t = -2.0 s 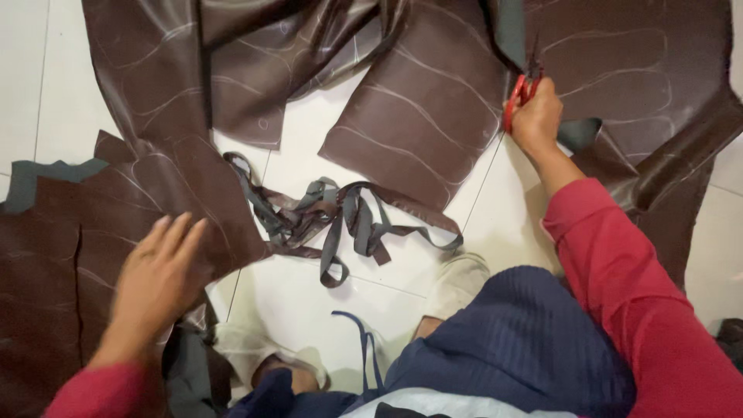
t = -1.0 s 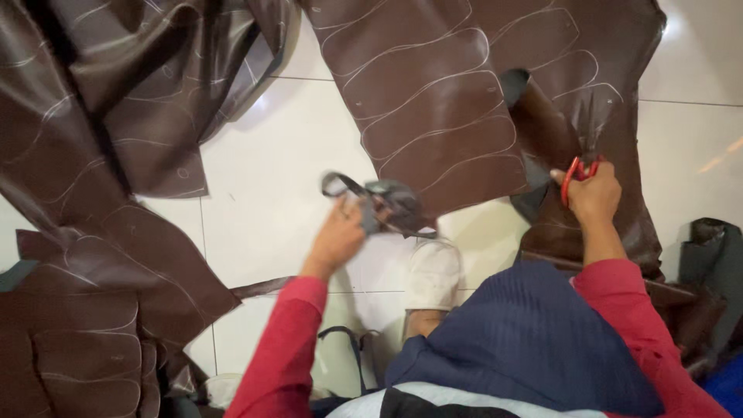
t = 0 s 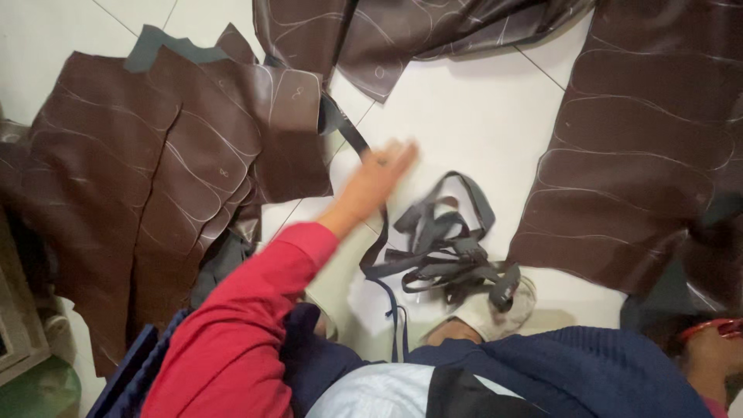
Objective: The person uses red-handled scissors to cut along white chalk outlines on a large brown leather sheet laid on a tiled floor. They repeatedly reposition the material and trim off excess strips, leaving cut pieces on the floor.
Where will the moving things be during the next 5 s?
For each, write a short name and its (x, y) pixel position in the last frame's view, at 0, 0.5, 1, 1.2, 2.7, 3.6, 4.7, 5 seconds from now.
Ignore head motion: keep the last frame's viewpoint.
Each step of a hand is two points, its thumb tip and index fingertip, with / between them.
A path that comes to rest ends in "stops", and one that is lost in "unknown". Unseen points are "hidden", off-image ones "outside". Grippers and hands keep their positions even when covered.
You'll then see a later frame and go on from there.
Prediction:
red-handled scissors: (708, 330) (724, 247) (448, 255) (457, 162) outside (363, 258) (356, 237) (356, 264)
large brown leather sheet with chalk outlines: (627, 116) (627, 116) outside outside (543, 81) (496, 138) (486, 154) (480, 152)
cut brown leather piece with grey backing: (279, 130) (226, 136) (191, 160) stops
left hand: (392, 179)/(415, 147) (212, 148)/(198, 130) (300, 130)/(271, 131) (306, 130)/(274, 125) (350, 190)/(354, 201) (352, 222)/(354, 215) (344, 232)/(347, 246) (333, 222)/(341, 240)
right hand: (699, 306)/(711, 319) (702, 237)/(729, 251) (456, 264)/(453, 227) (461, 173)/(461, 143) outside (353, 251)/(354, 278) (348, 229)/(349, 259) (340, 260)/(348, 277)

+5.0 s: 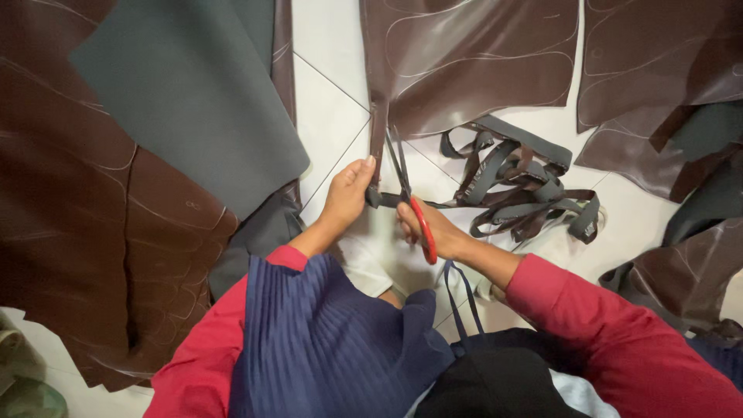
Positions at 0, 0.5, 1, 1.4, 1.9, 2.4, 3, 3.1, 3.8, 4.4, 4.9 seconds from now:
red-handled scissors: (411, 204) (400, 142) (402, 145) (401, 144) (403, 128) (402, 98) (403, 67) (402, 66) (401, 10) outside outside
large brown leather sheet with chalk outlines: (546, 64) (544, 59) (545, 58) (545, 57) (551, 53) (556, 42) (563, 27) (563, 25) (570, 2) outside outside
left hand: (372, 160)/(381, 179) (374, 164)/(388, 179) (375, 168)/(388, 182) (374, 167)/(380, 188) (373, 167)/(377, 188) (372, 167)/(376, 189) (370, 166)/(376, 187) (368, 166)/(376, 186) (365, 166)/(373, 184) (365, 170)/(373, 188) (366, 176)/(374, 192)
right hand: (397, 202)/(398, 219) (393, 131)/(384, 166) (395, 140)/(390, 172) (396, 140)/(394, 173) (397, 127)/(394, 162) (395, 101)/(389, 139) (394, 63)/(394, 107) (391, 65)/(396, 109) (388, 6)/(392, 61) outside/(393, 42) outside/(387, 14)

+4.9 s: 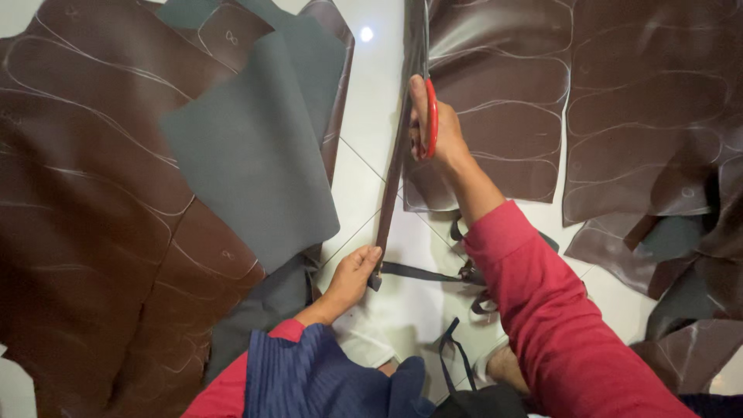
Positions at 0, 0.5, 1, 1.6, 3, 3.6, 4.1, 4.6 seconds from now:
red-handled scissors: (427, 81) (434, 58) (441, 36) (442, 21) outside outside (515, 176) (584, 277)
tangled bundle of leather strips: (474, 273) (474, 273) (474, 273) (474, 273) (474, 273) (474, 273) (538, 256) (510, 275)
large brown leather sheet with chalk outlines: (575, 116) (582, 105) (585, 100) (589, 86) (605, 68) (608, 74) (612, 145) (612, 145)
left hand: (378, 248)/(383, 264) (376, 250)/(380, 267) (376, 252)/(380, 270) (379, 264)/(372, 280) (383, 279)/(370, 286) (378, 269)/(370, 280) (226, 95)/(187, 69) (450, 313)/(493, 269)
right hand: (415, 77)/(414, 121) (425, 48)/(418, 97) (431, 29)/(428, 80) (436, 11)/(432, 61) outside outside (500, 183)/(515, 197) (573, 295)/(596, 288)

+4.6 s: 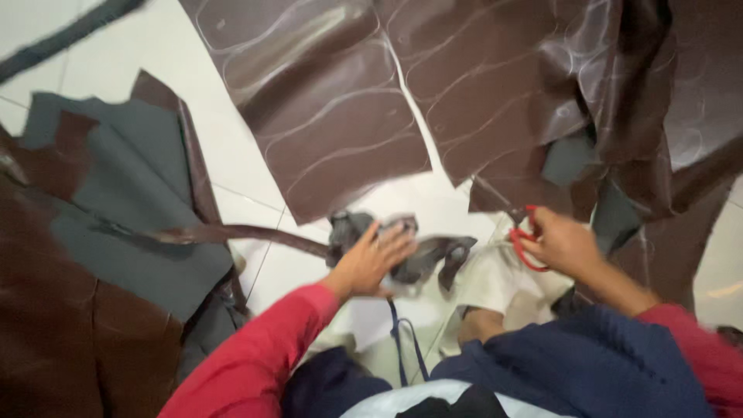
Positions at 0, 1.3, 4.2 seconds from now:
red-handled scissors: (517, 218) (565, 178) hidden
tangled bundle of leather strips: (401, 247) (178, 273) (178, 273)
large brown leather sheet with chalk outlines: (476, 93) (480, 90) (517, 125)
left hand: (391, 295)/(416, 242) (476, 212)/(493, 168) (488, 72)/(463, 12)
right hand: (510, 239)/(533, 224) (541, 187)/(573, 192) unknown

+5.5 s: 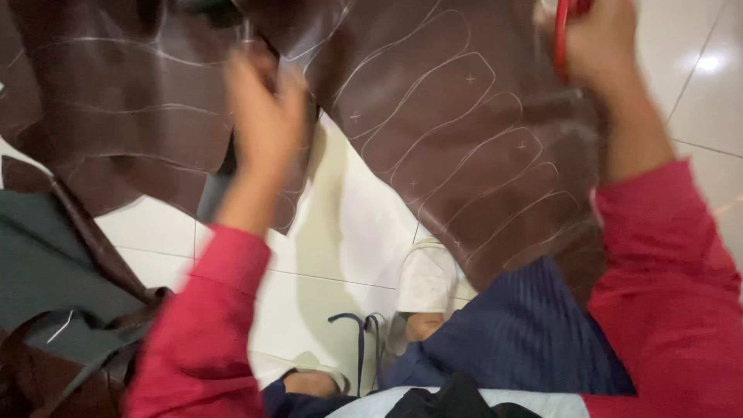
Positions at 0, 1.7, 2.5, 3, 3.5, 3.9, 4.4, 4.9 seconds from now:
red-handled scissors: (564, 29) (515, 47) (508, 38) (505, 32) (475, 274) (443, 259) (454, 226) (466, 234)
large brown leather sheet with chalk outlines: (383, 116) (361, 114) (357, 97) (331, 95) (293, 126) (292, 133) (292, 133) (310, 144)
left hand: (320, 78)/(280, 60) (316, 88)/(258, 64) (285, 73)/(278, 42) (304, 85)/(262, 36) (348, 226)/(349, 186) (344, 218)/(347, 187) (426, 221)/(418, 206) (444, 195)/(431, 177)
right hand: (536, 38)/(565, 19) (476, 42)/(512, 38) unknown

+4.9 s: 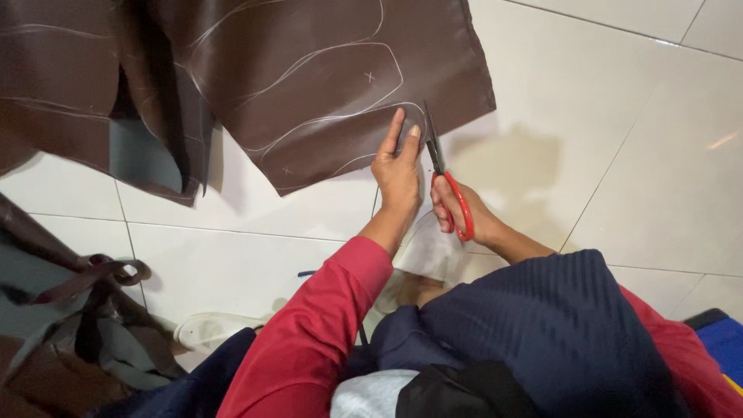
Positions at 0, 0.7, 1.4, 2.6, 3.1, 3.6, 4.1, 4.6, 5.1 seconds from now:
red-handled scissors: (443, 175) (451, 173) (451, 172) (447, 155) (443, 138) (435, 129) (434, 127) (427, 106) (424, 98)
large brown leather sheet with chalk outlines: (261, 75) (261, 79) (262, 84) (259, 83) (255, 86) (253, 89) (257, 95) (251, 95) (251, 94)
left hand: (417, 130)/(402, 109) (423, 135)/(404, 110) (427, 133)/(407, 108) (421, 145)/(406, 119) (427, 159)/(414, 133) (416, 167)/(412, 147) (417, 173)/(412, 152) (416, 180)/(412, 157) (416, 186)/(412, 163)
right hand: (440, 176)/(437, 202) (446, 175)/(446, 199) (443, 176)/(451, 203) (440, 159)/(447, 189) (437, 140)/(442, 171) (430, 134)/(432, 162) (425, 131)/(432, 161) (420, 108)/(426, 141) (418, 102)/(424, 134)

